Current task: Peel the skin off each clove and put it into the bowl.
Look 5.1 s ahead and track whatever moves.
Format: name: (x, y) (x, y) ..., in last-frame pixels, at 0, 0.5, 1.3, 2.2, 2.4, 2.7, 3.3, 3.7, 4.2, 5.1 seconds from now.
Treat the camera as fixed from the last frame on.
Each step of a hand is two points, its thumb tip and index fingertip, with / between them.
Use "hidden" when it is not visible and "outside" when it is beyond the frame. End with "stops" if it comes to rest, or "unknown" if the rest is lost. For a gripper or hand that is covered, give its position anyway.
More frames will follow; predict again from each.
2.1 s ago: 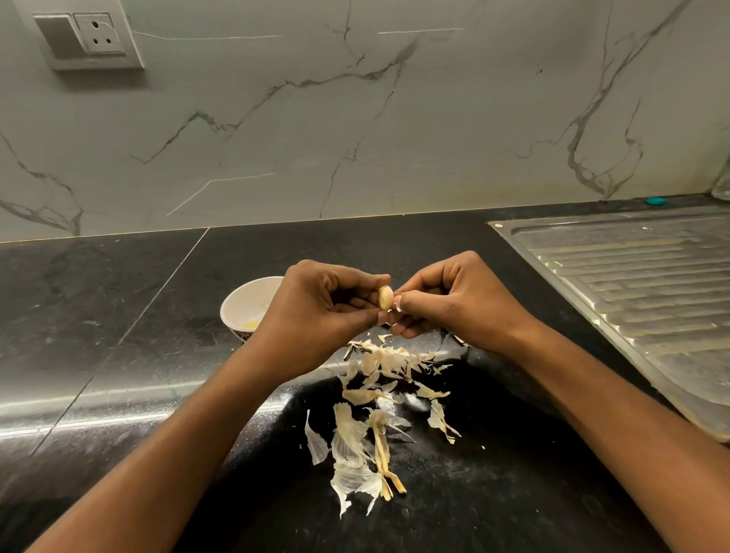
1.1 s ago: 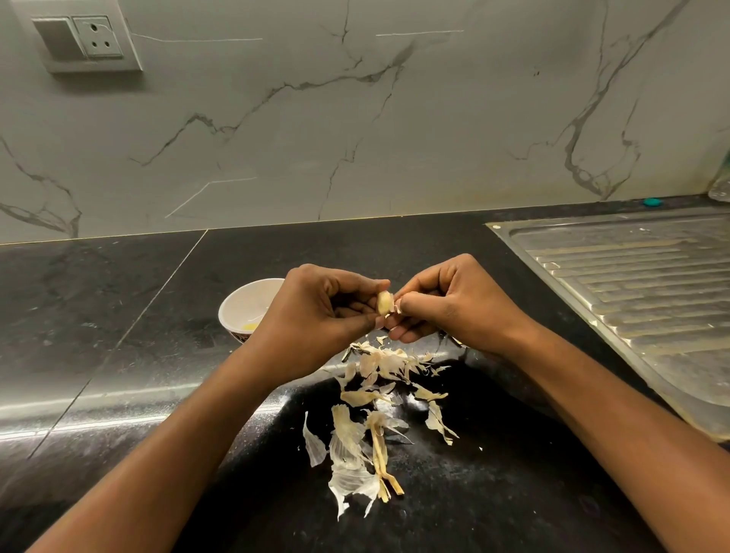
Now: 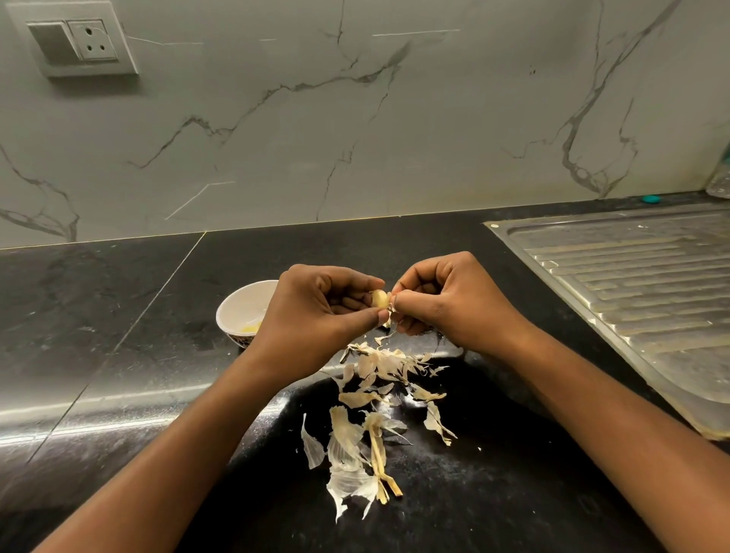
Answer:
pale yellow garlic clove: (380, 300) (378, 287) (381, 297) (383, 293) (381, 293) (381, 291) (380, 294) (378, 289) (372, 279) (366, 271)
left hand: (383, 316)/(381, 284) (376, 307)/(376, 263) (377, 315)/(378, 283) (380, 312)/(382, 280) (379, 308)/(382, 282) (374, 302)/(379, 278) (372, 306)/(380, 283) (376, 303)/(376, 282) (365, 292)/(364, 268) (358, 284)/(362, 256)
right hand: (393, 300)/(396, 302) (406, 302)/(395, 299) (399, 301)/(393, 301) (392, 297)/(395, 298) (388, 299)/(392, 299) (396, 290)/(397, 296) (401, 282)/(399, 292) (393, 289)/(388, 288) (404, 278)/(397, 275) (396, 287)/(388, 279)

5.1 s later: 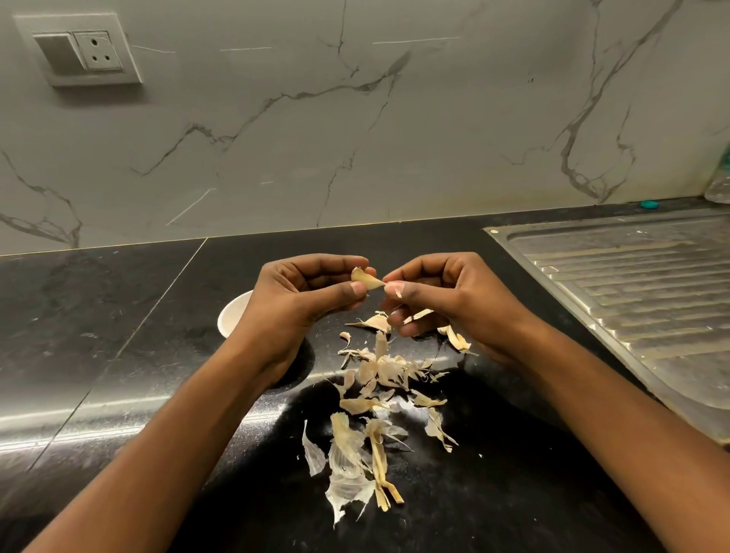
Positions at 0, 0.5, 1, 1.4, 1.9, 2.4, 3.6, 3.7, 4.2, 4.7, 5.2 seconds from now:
pale yellow garlic clove: (366, 278) (377, 289) (379, 281) (369, 269) (380, 293) (382, 297) (366, 281) (365, 279) (371, 288) (374, 301) (373, 292)
left hand: (359, 291)/(363, 264) (366, 299)/(370, 280) (358, 292)/(370, 271) (355, 283)/(362, 261) (371, 304)/(373, 284) (368, 304)/(374, 285) (359, 294)/(369, 267) (355, 292)/(366, 265) (363, 302)/(370, 281) (367, 310)/(374, 291) (364, 305)/(373, 282)
right hand: (396, 294)/(389, 286) (402, 289)/(394, 292) (400, 280)/(391, 287) (388, 293)/(380, 301) (394, 296)/(388, 294) (394, 290)/(389, 295) (400, 294)/(398, 300) (399, 293)/(398, 297) (391, 302)/(387, 301) (393, 309)/(388, 313) (392, 299)/(387, 301)

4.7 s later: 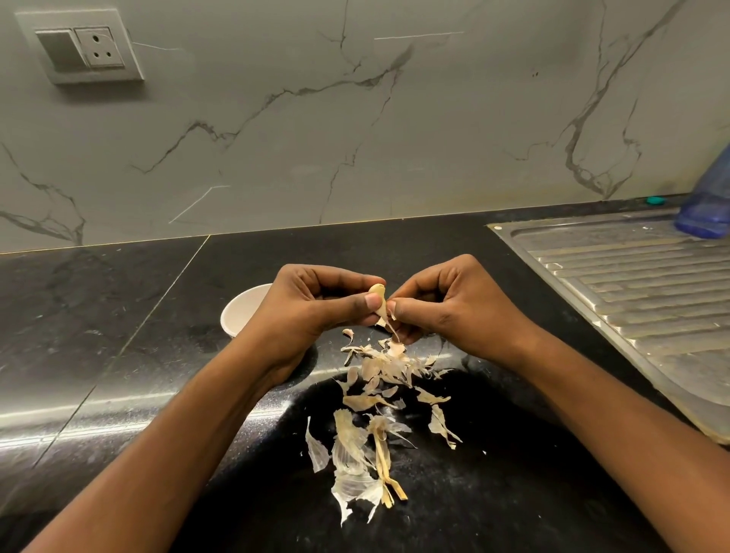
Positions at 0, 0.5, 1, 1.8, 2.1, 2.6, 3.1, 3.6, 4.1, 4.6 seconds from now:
pale yellow garlic clove: (378, 298) (376, 289) (378, 299) (375, 280) (372, 276) (327, 263) (267, 309) hidden hidden hidden
slender garlic clove with papery tip: (382, 322) (382, 322) (382, 322) (382, 322) (382, 322) (382, 322) (371, 320) (376, 320) (365, 300) (373, 290)
left hand: (371, 307)/(377, 287) (367, 302)/(376, 279) (376, 308)/(380, 285) (367, 297)/(366, 272) (355, 280)/(361, 270) (318, 269)/(316, 255) (278, 299)/(272, 299) (330, 281)/(332, 283) (363, 301)/(368, 285) (371, 302)/(365, 290)
right hand: (396, 306)/(391, 309) (396, 295)/(391, 298) (392, 307)/(394, 306) (412, 276)/(400, 286) (397, 308)/(390, 300) (411, 312)/(409, 348) (384, 322)/(377, 318) (373, 323)/(376, 311) (373, 299)/(373, 288) (389, 296)/(378, 283)

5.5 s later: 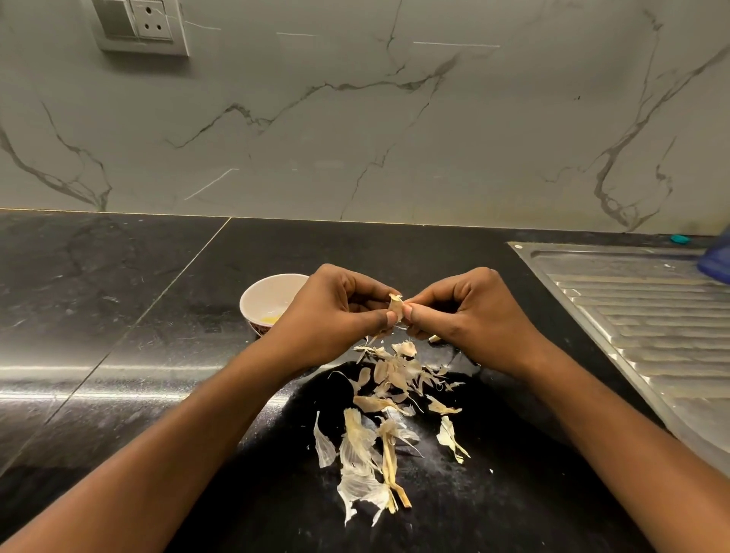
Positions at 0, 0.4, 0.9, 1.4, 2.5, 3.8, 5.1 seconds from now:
slender garlic clove with papery tip: (396, 308) (403, 305) (404, 312) (405, 323) (404, 334) (402, 315) (406, 309)
left hand: (389, 318)/(397, 299) (393, 318)/(401, 298) (393, 323)/(404, 306) (394, 331)/(410, 317) (394, 341)/(412, 331) (395, 320)/(402, 305) (399, 313)/(401, 299)
right hand: (406, 310)/(404, 312) (411, 304)/(412, 306) (418, 318)/(414, 316) (419, 331)/(412, 324) (412, 338)/(410, 339) (412, 322)/(404, 324) (409, 310)/(407, 320)

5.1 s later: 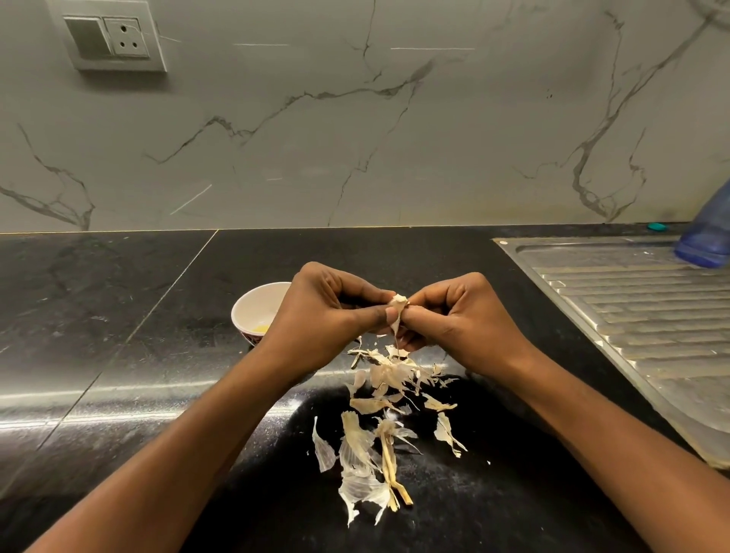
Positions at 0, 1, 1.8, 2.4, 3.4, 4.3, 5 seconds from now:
left hand: (389, 314)/(390, 300) (387, 329)/(395, 316) (376, 327)/(383, 313) (389, 327)/(394, 314) (392, 332)/(394, 320) (384, 321)/(388, 308) (386, 330)/(398, 317)
right hand: (399, 311)/(398, 321) (403, 308)/(404, 323) (401, 316)/(396, 309) (402, 311)/(399, 312) (405, 312)/(401, 311) (412, 311)/(400, 313) (392, 327)/(393, 337)

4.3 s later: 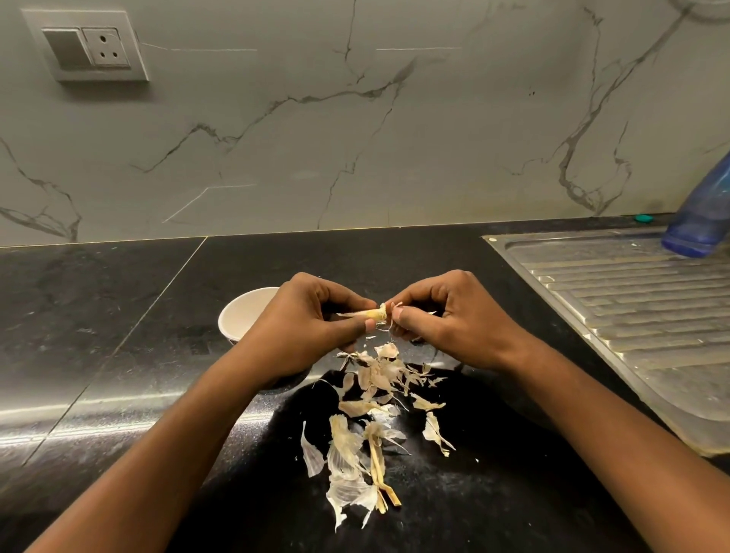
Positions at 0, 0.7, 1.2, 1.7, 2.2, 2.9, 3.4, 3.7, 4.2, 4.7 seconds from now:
slender garlic clove with papery tip: (372, 315) (377, 325) (372, 325) (375, 311) (374, 313) (372, 289) (372, 299) (350, 263) (372, 303) (376, 316)
left hand: (370, 323)/(375, 309) (374, 332)/(385, 318) (365, 332)/(376, 319) (363, 320)/(373, 303) (363, 322)/(374, 305) (359, 304)/(372, 281) (375, 313)/(379, 287) (350, 281)/(356, 262) (374, 315)/(373, 294) (378, 323)/(381, 307)
right hand: (399, 312)/(388, 314) (378, 329)/(381, 338) (367, 330)/(375, 345) (401, 306)/(387, 319) (392, 308)/(384, 301) (400, 286)/(386, 292) (397, 286)/(386, 296) (407, 283)/(398, 291) (391, 308)/(386, 300) (389, 315)/(388, 316)

